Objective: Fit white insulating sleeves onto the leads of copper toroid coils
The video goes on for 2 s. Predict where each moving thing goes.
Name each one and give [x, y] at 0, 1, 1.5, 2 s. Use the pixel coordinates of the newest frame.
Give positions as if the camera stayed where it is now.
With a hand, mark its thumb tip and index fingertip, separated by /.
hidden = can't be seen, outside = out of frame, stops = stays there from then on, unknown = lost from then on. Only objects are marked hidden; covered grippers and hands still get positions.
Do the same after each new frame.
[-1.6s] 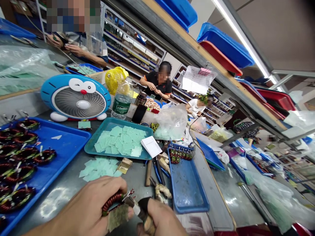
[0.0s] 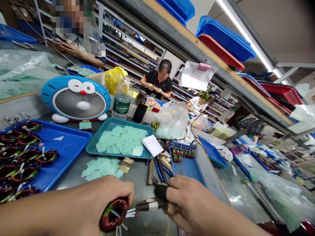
copper toroid coil: [114, 214] [118, 183] stops
pliers with tape-wrapped handles: [157, 205] [144, 189] [143, 190] [142, 191]
left hand: outside/[117, 223] [130, 194]/[130, 178] [133, 195]/[127, 187] [133, 188]/[123, 188]
right hand: [171, 206]/[168, 212] [140, 213]/[141, 196] unknown

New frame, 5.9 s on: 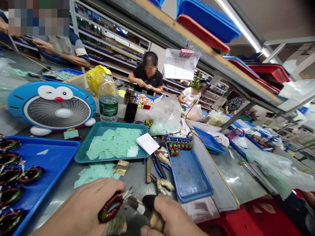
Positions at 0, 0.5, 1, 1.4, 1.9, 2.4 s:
copper toroid coil: [111, 206] [110, 211] [111, 212] [106, 230] [103, 223] [101, 215]
pliers with tape-wrapped handles: [146, 212] [141, 214] [140, 213] [157, 219] [152, 219] [156, 198]
left hand: [130, 226]/[124, 199] [133, 220]/[120, 207] [128, 213]/[117, 214] outside/[112, 232] unknown
right hand: outside/[145, 220] outside/[139, 228] [138, 235]/[141, 224] outside/[155, 228] [153, 230]/[149, 220] [141, 212]/[141, 197]

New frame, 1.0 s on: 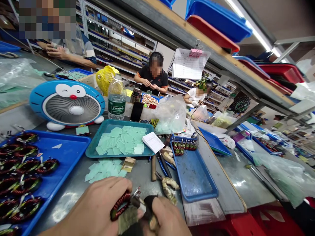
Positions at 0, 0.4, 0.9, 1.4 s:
copper toroid coil: [121, 205] [115, 222] [113, 215] [111, 207]
pliers with tape-wrapped handles: [146, 210] [163, 216] [159, 215] [162, 195]
left hand: [136, 207]/[126, 207] outside/[121, 224] unknown
right hand: [144, 231]/[146, 220] outside/[161, 225] [159, 226]/[155, 216] [148, 207]/[147, 194]

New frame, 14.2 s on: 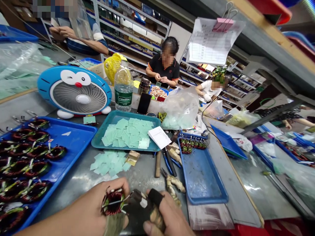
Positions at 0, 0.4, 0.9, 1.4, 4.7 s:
copper toroid coil: [113, 202] [118, 207] [115, 214] [111, 215] hidden
pliers with tape-wrapped handles: hidden [147, 212] [146, 218] [146, 218] [119, 212]
left hand: [127, 224]/[119, 211] [125, 231]/[120, 215] outside/[119, 223] outside/[113, 227] unknown

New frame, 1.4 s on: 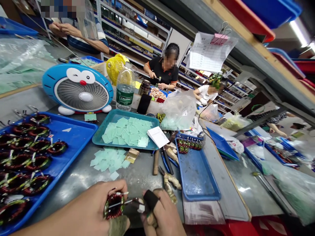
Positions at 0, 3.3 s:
pliers with tape-wrapped handles: [145, 210] [120, 203]
right hand: [148, 217]/[139, 194] [128, 221]/[119, 192]

